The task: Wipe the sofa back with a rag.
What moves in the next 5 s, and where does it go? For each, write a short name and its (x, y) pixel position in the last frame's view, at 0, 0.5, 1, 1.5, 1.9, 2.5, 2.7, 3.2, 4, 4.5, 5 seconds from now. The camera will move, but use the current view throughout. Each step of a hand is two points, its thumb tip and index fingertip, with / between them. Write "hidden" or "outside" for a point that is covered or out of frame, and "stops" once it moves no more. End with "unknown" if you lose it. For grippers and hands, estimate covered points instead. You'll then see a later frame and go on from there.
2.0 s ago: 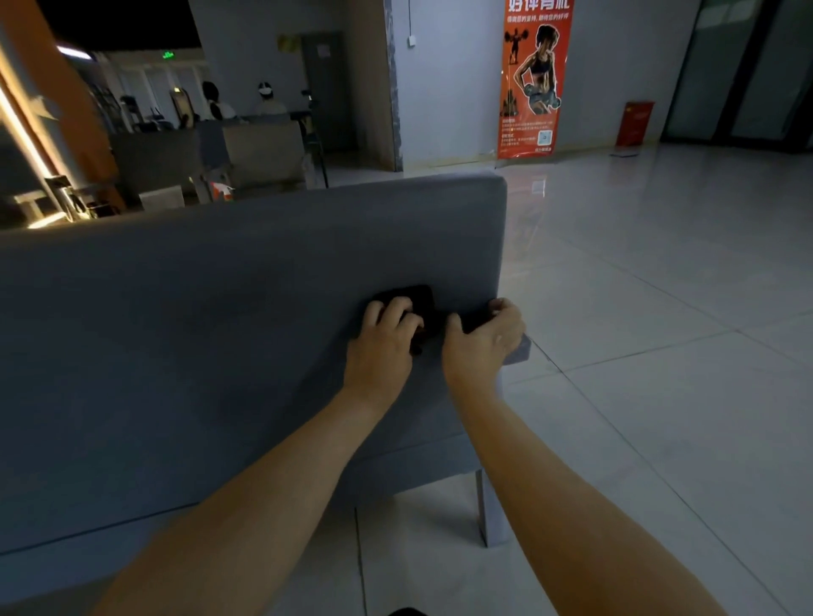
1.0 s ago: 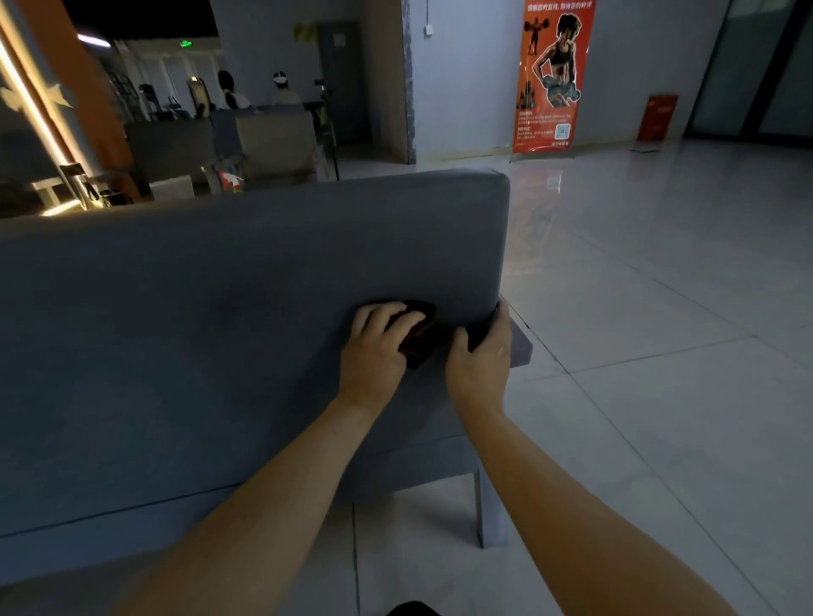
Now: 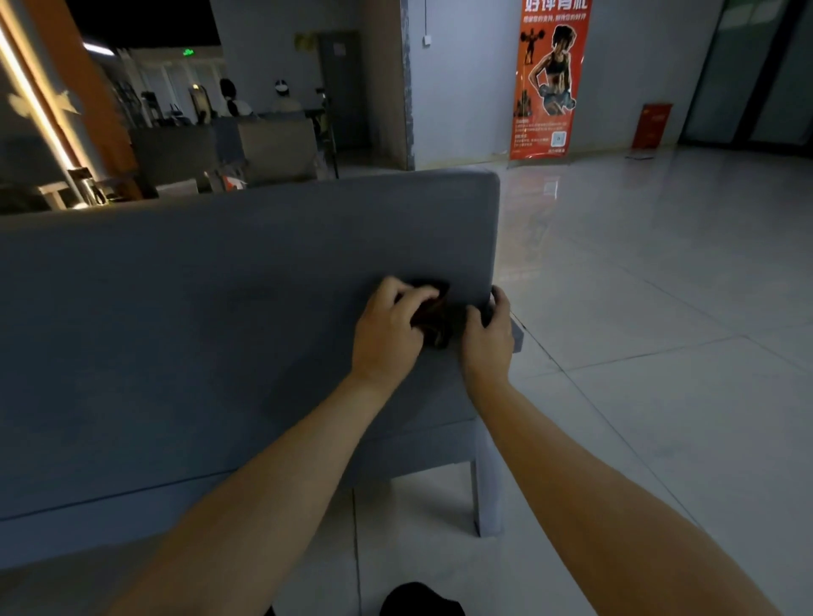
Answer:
dark rag: (429, 312) (456, 305) (433, 337) (413, 345) (410, 382) (258, 323) (266, 320) (288, 339) (30, 374) (24, 370) (80, 369)
left hand: (402, 327)/(426, 294) (433, 318)/(454, 295) (408, 336)/(429, 314) (392, 358)/(397, 362) (402, 394)/(399, 389) (241, 325)/(219, 299) (247, 320)/(223, 281) (284, 327)/(295, 313) outside outside (73, 358)/(91, 341)
right hand: (474, 312)/(490, 284) (481, 316)/(492, 285) (467, 325)/(493, 292) (452, 332)/(492, 301) (450, 337)/(493, 302) (336, 317)/(330, 302) (309, 303)/(303, 291) (306, 309)/(300, 297) (67, 347)/(61, 348) (73, 327)/(64, 336) (82, 329)/(72, 332)

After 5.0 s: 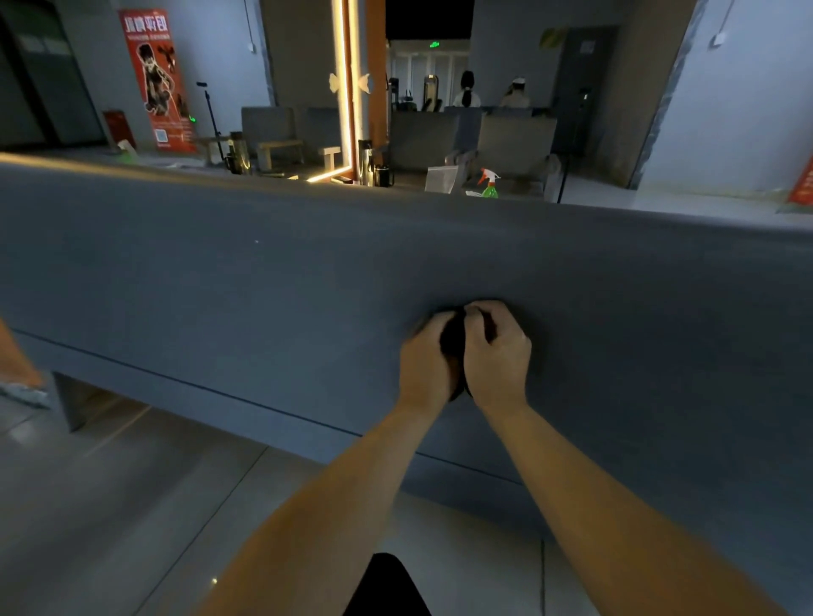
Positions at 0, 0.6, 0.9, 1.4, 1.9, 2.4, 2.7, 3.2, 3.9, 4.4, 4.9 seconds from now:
dark rag: (453, 343) (429, 326) (466, 327) (664, 356) (794, 400) outside outside hidden outside (791, 107) (667, 101)
left hand: (455, 332)/(466, 320) (404, 298)/(407, 295) (463, 305)/(466, 294) (648, 345)/(659, 322) (775, 369)/(806, 376) outside outside unknown
right hand: (476, 310)/(464, 309) (476, 310)/(463, 316) (490, 310)/(476, 309) (713, 345)/(693, 349) outside outside outside unknown

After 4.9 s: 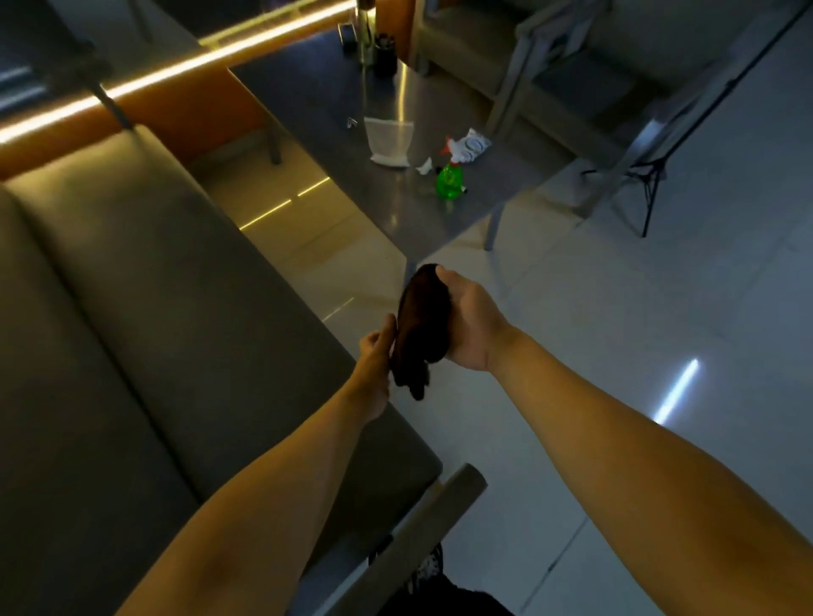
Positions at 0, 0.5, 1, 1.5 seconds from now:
dark rag: (422, 328) (451, 277) (476, 213) (436, 212)
left hand: (399, 310)/(401, 333) (429, 258)/(381, 252) (472, 221)/(461, 219) (417, 205)/(415, 211)
right hand: (438, 274)/(413, 291) (480, 238)/(484, 216) (499, 188)/(484, 195) (439, 189)/(441, 195)

